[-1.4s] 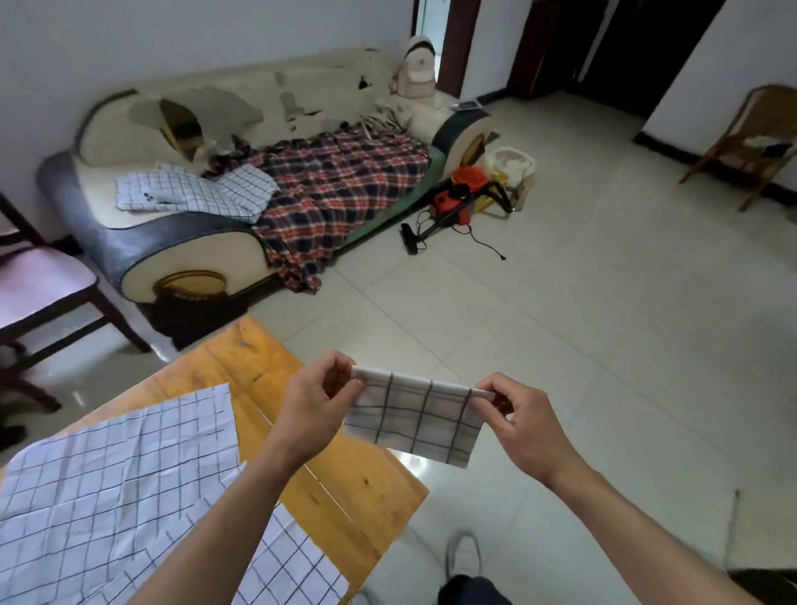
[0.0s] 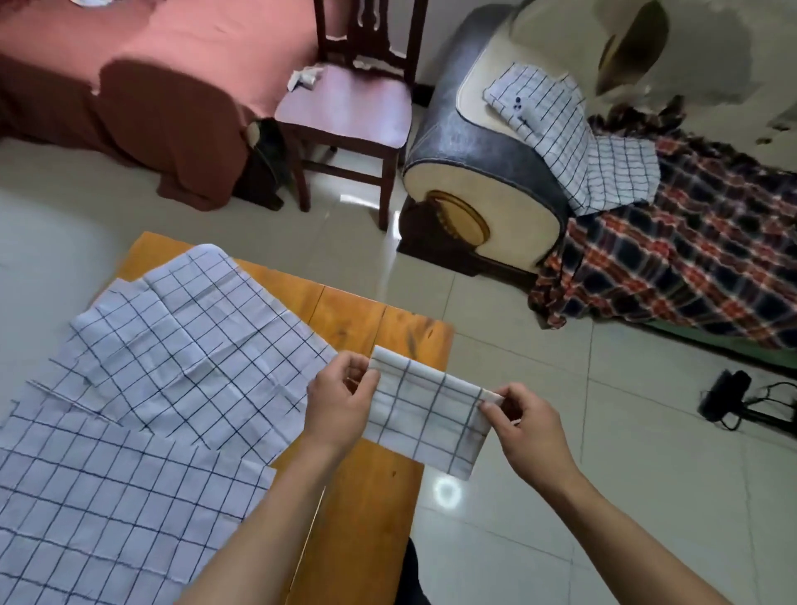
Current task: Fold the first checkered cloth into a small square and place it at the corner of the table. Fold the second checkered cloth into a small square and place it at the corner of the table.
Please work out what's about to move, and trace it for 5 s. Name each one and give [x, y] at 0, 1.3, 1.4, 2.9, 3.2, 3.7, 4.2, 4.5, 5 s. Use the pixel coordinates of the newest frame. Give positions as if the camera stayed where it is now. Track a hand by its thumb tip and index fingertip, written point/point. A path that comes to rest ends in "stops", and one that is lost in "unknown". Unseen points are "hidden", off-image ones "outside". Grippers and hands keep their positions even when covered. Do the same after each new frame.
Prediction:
white checkered cloth: [426, 412] [405, 345] stops
left hand: [375, 366]/[374, 374] [341, 336]/[334, 327] [338, 352]/[325, 338] unknown
right hand: [485, 401]/[488, 409] [443, 342]/[446, 329] [443, 362]/[440, 339] unknown

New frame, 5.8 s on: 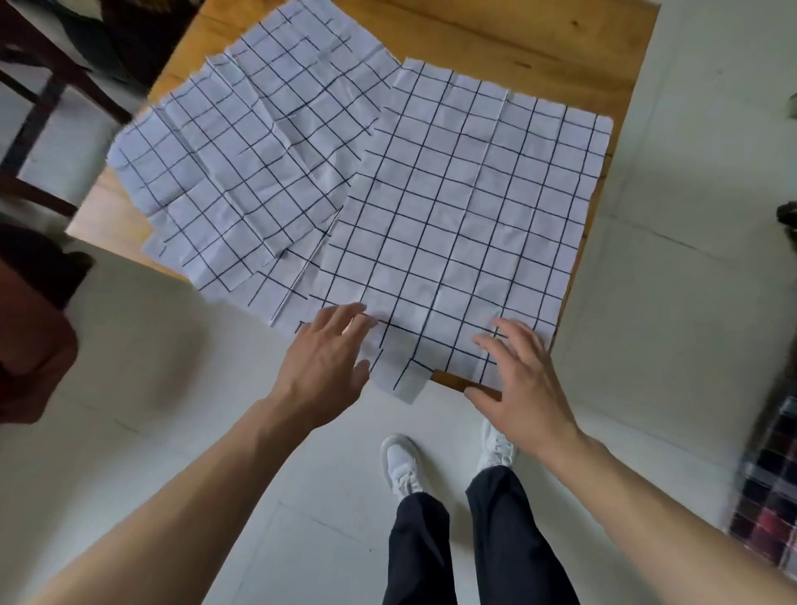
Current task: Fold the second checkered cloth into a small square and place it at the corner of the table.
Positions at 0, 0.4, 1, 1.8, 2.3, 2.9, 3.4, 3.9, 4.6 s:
white checkered cloth: [461, 225] [461, 225] [467, 231] [462, 231] [458, 235] [465, 253] [475, 265] [470, 251] [470, 255]
left hand: [365, 364]/[373, 322] [361, 364]/[372, 317] [369, 348]/[367, 337] [373, 344]/[368, 349] [377, 342]/[372, 338] [348, 323]/[349, 329] [382, 211]/[387, 210] [403, 143]/[407, 150] [411, 151]/[415, 151]
right hand: [468, 391]/[476, 343] [464, 400]/[476, 344] [482, 383]/[475, 358] [470, 400]/[480, 367] [516, 369]/[505, 363] [611, 339]/[610, 329] [614, 243]/[607, 244] [581, 183]/[579, 189] [570, 182]/[566, 179]

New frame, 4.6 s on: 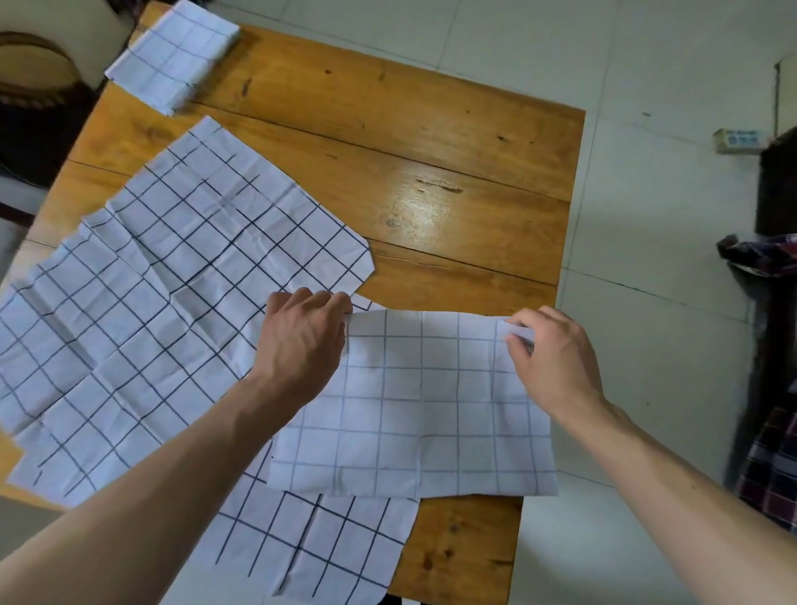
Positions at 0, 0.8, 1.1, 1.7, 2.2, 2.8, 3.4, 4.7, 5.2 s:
left hand: [333, 318]/[338, 318] [382, 401]/[374, 358] [397, 439]/[374, 382] [412, 471]/[404, 415] [342, 486]/[334, 427] [279, 486]/[278, 433] [291, 517]/[318, 446] [349, 492]/[385, 434] [336, 484]/[346, 470]
right hand: [517, 333]/[512, 328] [459, 410]/[461, 362] [448, 448]/[452, 383] [423, 484]/[434, 418] [476, 482]/[478, 424] [518, 479]/[513, 431] [506, 486]/[479, 434] [410, 525]/[429, 457] [403, 515]/[421, 449]

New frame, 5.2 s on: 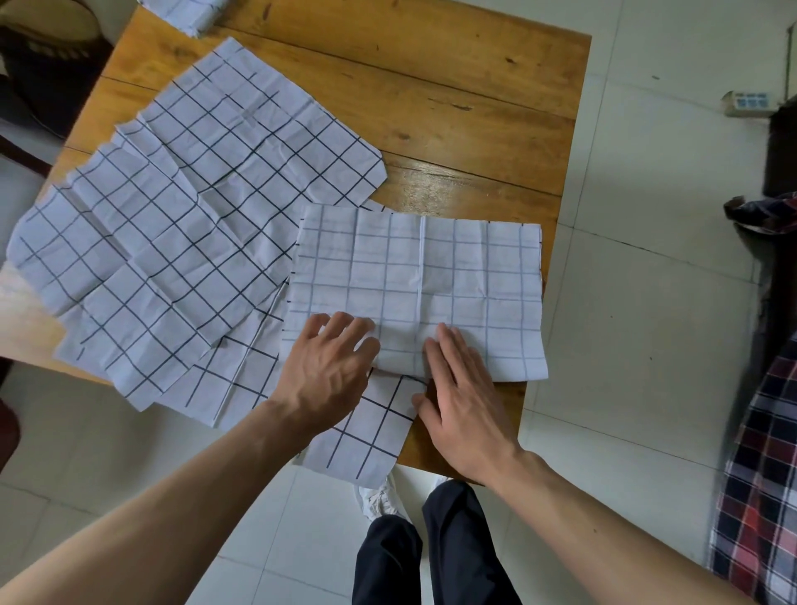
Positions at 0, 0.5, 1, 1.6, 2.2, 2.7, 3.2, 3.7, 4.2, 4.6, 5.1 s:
white checkered cloth: [418, 296] [405, 302] [406, 299] [405, 301] [404, 299] [404, 298] [386, 293] [210, 126] [332, 128] [363, 266] [379, 325]
left hand: [351, 367]/[360, 353] [362, 349]/[348, 301] [306, 355]/[297, 309] [286, 369]/[333, 310] [290, 335]/[301, 321] [322, 317]/[303, 303] [319, 255]/[320, 249] outside [117, 21]/outside [223, 388]/[223, 393] [323, 441]/[323, 424]
right hand: [414, 390]/[431, 333] [394, 359]/[411, 308] [454, 374]/[476, 324] [410, 374]/[421, 319] [409, 377]/[421, 318] [411, 372]/[419, 320] [395, 294]/[403, 227] [366, 82]/outside [471, 36]/[471, 22] [526, 339]/[492, 323] [456, 433]/[454, 434]

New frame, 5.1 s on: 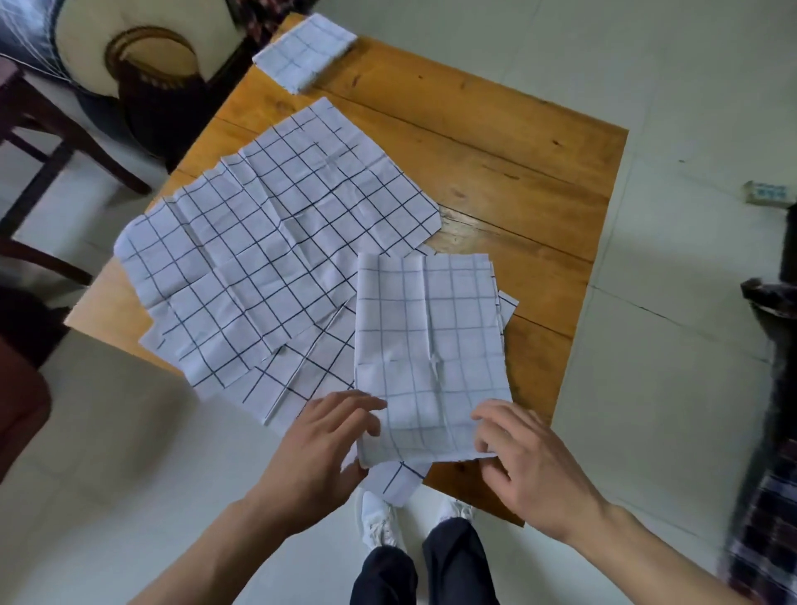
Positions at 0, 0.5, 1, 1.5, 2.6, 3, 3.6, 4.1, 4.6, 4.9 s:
white checkered cloth: [431, 357] [434, 350] [436, 346] [437, 337] [433, 307] stops
left hand: [375, 451]/[375, 436] [375, 399]/[388, 373] [360, 390]/[382, 369] [372, 367]/[379, 362] [358, 334]/[360, 349] [360, 328]/[359, 343] [357, 330]/[356, 344] [369, 349]/[378, 328] [366, 343]/[377, 301] [362, 335]/[366, 293]
right hand: [489, 461]/[487, 462] [483, 438]/[479, 435] [514, 469]/[493, 377] [508, 373]/[497, 358] [498, 354]/[500, 359] [501, 357]/[504, 362] [499, 349]/[504, 352] [455, 347]/[440, 305] [411, 345]/[425, 298] [444, 343]/[461, 299]

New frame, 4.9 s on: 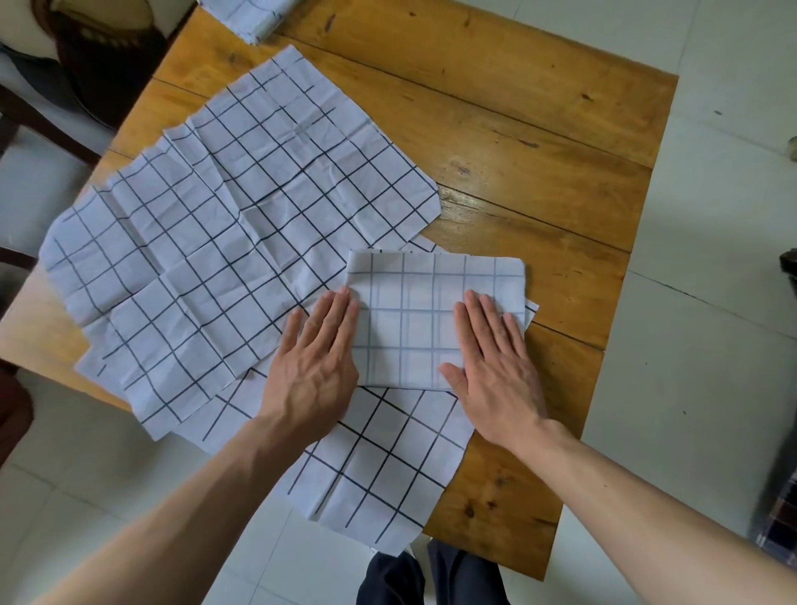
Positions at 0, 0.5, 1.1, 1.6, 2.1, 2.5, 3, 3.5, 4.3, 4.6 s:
white checkered cloth: [435, 321] [435, 320] [436, 319] [435, 320] [432, 320] [437, 322] [445, 320] [409, 238] [437, 390] [437, 386]
left hand: [343, 353]/[348, 299] [399, 335]/[369, 275] [398, 318]/[357, 257] [395, 346]/[379, 286] [352, 388]/[387, 328] [378, 346]/[326, 302] [378, 329]/[375, 334] [349, 237]/[364, 233] [373, 477]/[382, 467] [376, 460]/[375, 450]
right hand: [445, 360]/[466, 303] [444, 360]/[465, 303] [459, 373]/[496, 305] [400, 373]/[419, 307] [389, 389]/[420, 306] [401, 377]/[422, 311] [393, 374]/[411, 312] [443, 231]/[452, 143] [502, 470]/[470, 422] [482, 454]/[475, 414]

